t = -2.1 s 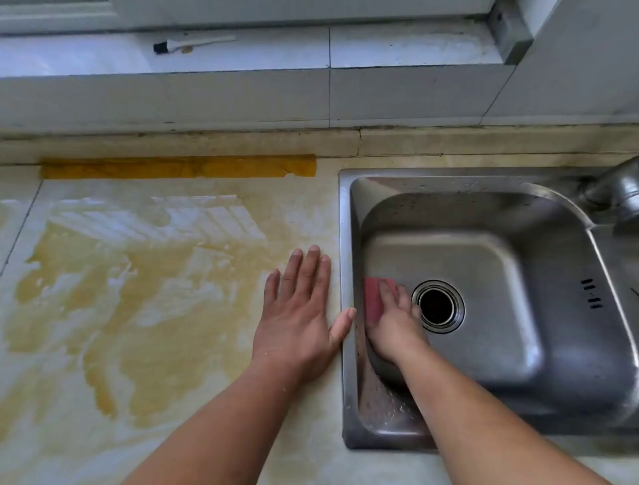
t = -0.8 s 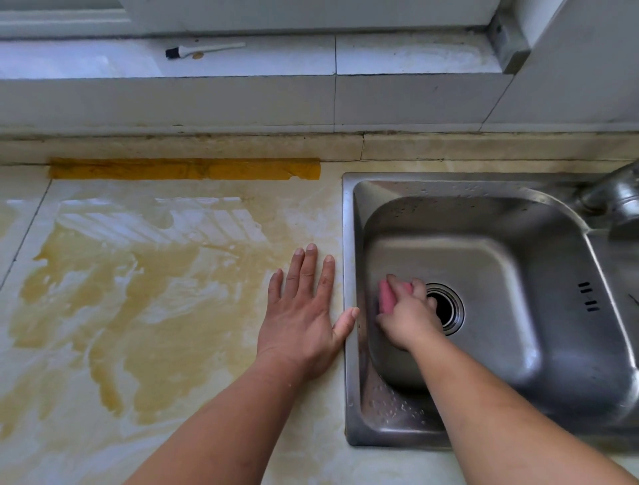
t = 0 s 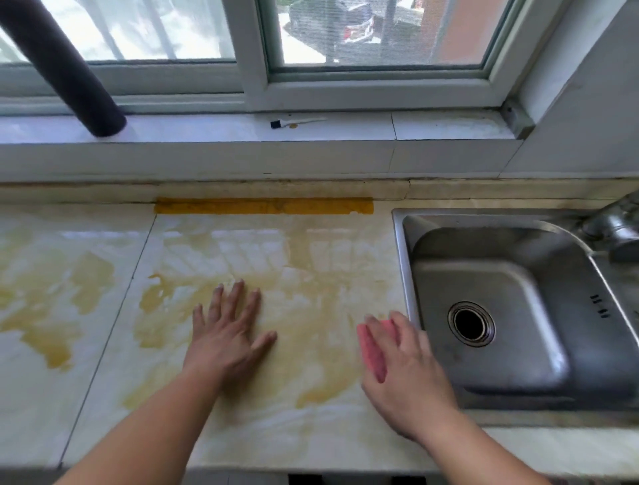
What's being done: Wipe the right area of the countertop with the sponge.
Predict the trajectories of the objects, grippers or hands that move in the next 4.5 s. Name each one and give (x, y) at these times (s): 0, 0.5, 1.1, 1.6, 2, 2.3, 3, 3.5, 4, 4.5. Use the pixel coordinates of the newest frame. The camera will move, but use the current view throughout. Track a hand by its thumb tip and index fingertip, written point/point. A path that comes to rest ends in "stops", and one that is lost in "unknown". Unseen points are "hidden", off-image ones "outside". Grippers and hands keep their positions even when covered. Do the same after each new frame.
pink sponge: (373, 348) (350, 330) (339, 293) (276, 258) (340, 222) (266, 230) (360, 216) (374, 347) (291, 323) (302, 283)
left hand: (273, 328)/(254, 285) (266, 330)/(248, 287) (267, 330)/(248, 286) (267, 328)/(248, 284) (266, 329)/(251, 293) (270, 330)/(253, 299) (267, 328)/(246, 284) (267, 327)/(248, 285) (258, 322)/(248, 285) (258, 321)/(247, 284)
right hand: (367, 361)/(371, 311) (351, 358)/(341, 319) (342, 316)/(338, 282) (273, 279)/(271, 248) (326, 239)/(339, 216) (269, 250)/(259, 223) (358, 239)/(360, 213) (366, 378)/(376, 335) (270, 353)/(285, 313) (294, 311)/(302, 275)

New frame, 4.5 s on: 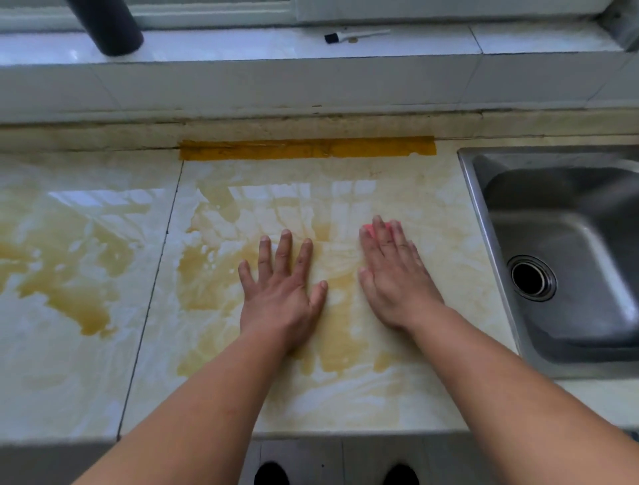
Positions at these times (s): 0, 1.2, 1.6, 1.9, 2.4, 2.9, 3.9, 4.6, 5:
pink sponge: (370, 232) (449, 302) (326, 308) (306, 301) (283, 221) (274, 183) (372, 172) (412, 226) (390, 306)
left hand: (324, 276)/(304, 235) (321, 281)/(305, 238) (253, 282)/(237, 239) (244, 284)/(229, 240) stops
right hand: (363, 263)/(369, 223) (453, 327)/(445, 289) (297, 344)/(322, 294) (293, 327)/(299, 283) (272, 248)/(281, 213) (263, 202)/(272, 172) (365, 189)/(368, 165) (407, 252)/(408, 219) (357, 340)/(388, 299)

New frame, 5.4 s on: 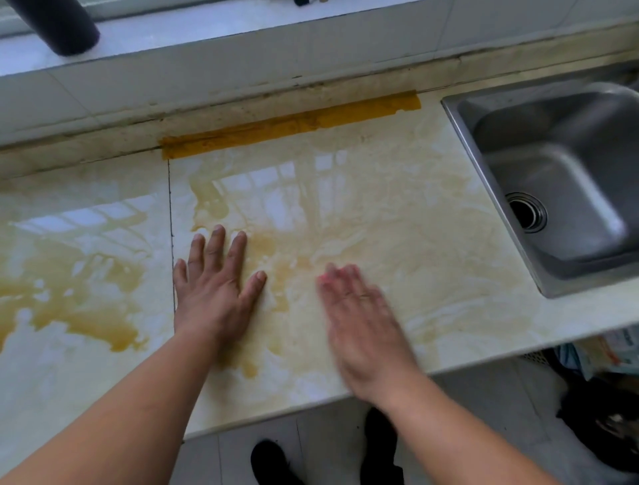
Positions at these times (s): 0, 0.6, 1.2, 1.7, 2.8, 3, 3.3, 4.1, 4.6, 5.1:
pink sponge: (336, 277) (333, 292) (415, 134) (419, 218) (217, 222) (244, 260) (241, 178) (193, 207) (202, 239) hidden
left hand: (259, 269)/(237, 230) (259, 269)/(237, 229) (258, 272)/(237, 231) (258, 268)/(238, 228) (202, 288)/(162, 249) (203, 288)/(162, 250) (202, 288)/(162, 249) (203, 287)/(159, 249) (201, 290)/(159, 249) (195, 286)/(155, 250)
right hand: (338, 318)/(326, 273) (332, 337)/(325, 289) (405, 157)/(409, 129) (406, 249)/(419, 207) (213, 257)/(209, 217) (246, 301)/(238, 259) (229, 207)/(234, 173) (194, 239)/(184, 202) (208, 275)/(190, 240) (271, 226)/(273, 194)

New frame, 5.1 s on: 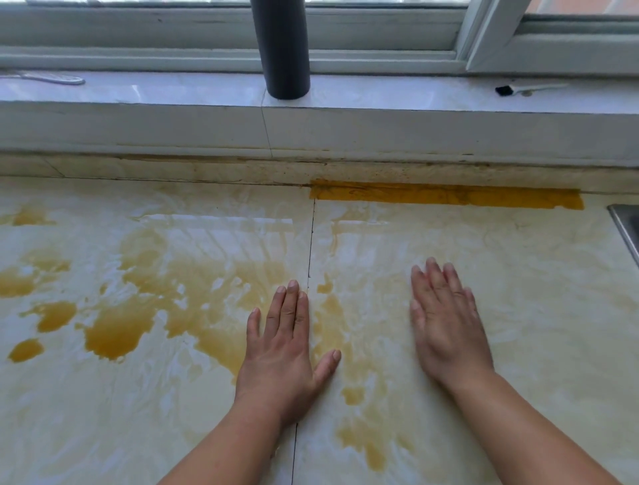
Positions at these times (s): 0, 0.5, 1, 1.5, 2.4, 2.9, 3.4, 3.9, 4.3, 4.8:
pink sponge: hidden hidden hidden hidden hidden hidden (300, 348) (279, 354) (325, 368) (390, 388)
left hand: (334, 342)/(297, 289) (334, 347)/(298, 300) (331, 353)/(296, 301) (333, 356)/(296, 305) (256, 344)/(239, 292) stops
right hand: (420, 299)/(422, 263) (349, 225)/(353, 194) (372, 230)/(361, 199) (339, 253)/(332, 220) (351, 319)/(367, 278) (389, 327)/(404, 290) (283, 400)/(291, 344) (269, 405)/(272, 352) (329, 405)/(327, 350) (381, 436)/(378, 380)

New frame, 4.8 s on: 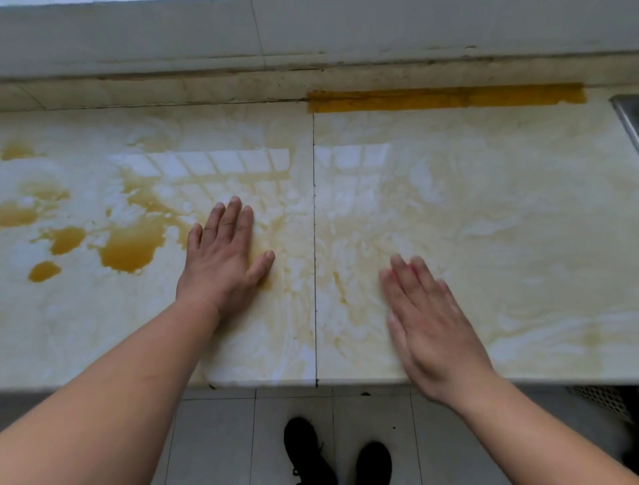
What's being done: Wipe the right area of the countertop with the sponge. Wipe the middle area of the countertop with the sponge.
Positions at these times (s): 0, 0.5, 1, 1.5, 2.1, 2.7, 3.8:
pink sponge: (401, 270) (514, 275) (334, 301) (387, 268) (348, 285) (248, 249) (306, 104)
left hand: (268, 248)/(244, 202) (268, 249)/(245, 202) (268, 248)/(244, 202) (268, 247)/(244, 202) (263, 247)/(244, 204) (204, 235)/(191, 184) (206, 240)/(197, 194)
right hand: (395, 311)/(390, 266) (506, 307)/(507, 265) (297, 347)/(316, 294) (374, 310)/(374, 263) (318, 327)/(348, 275) (225, 285)/(238, 238) (289, 127)/(305, 100)

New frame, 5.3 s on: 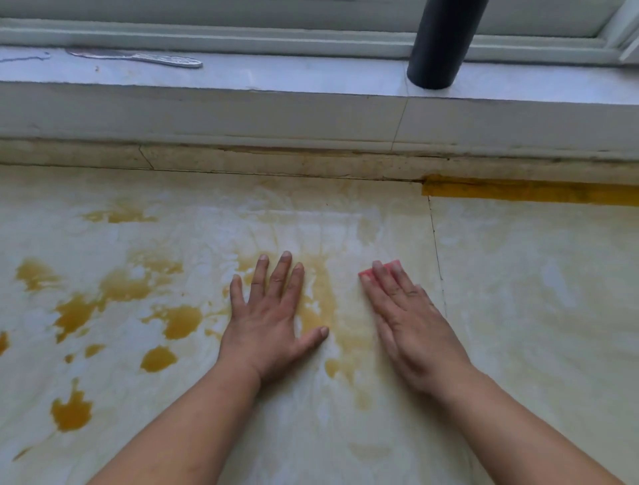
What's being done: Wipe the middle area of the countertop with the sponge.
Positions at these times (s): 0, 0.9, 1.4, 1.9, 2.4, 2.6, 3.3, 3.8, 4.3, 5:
pink sponge: (378, 273) (427, 322) (354, 361) (294, 266) (290, 194) (238, 226) (225, 184) (302, 201) (274, 276) (369, 224)
left hand: (324, 324)/(297, 262) (327, 324)/(300, 262) (223, 305)/(202, 252) (225, 304)/(201, 251) (226, 305)/(200, 252) (224, 306)/(202, 252) (226, 305)/(201, 251) (224, 304)/(190, 250) stops
right hand: (381, 315)/(369, 271) (411, 364)/(417, 312) (324, 415)/(338, 360) (284, 309)/(283, 264) (271, 221)/(284, 191) (229, 263)/(220, 230) (227, 213)/(215, 186) (292, 232)/(298, 201) (297, 317)/(266, 286) (366, 255)/(363, 220)

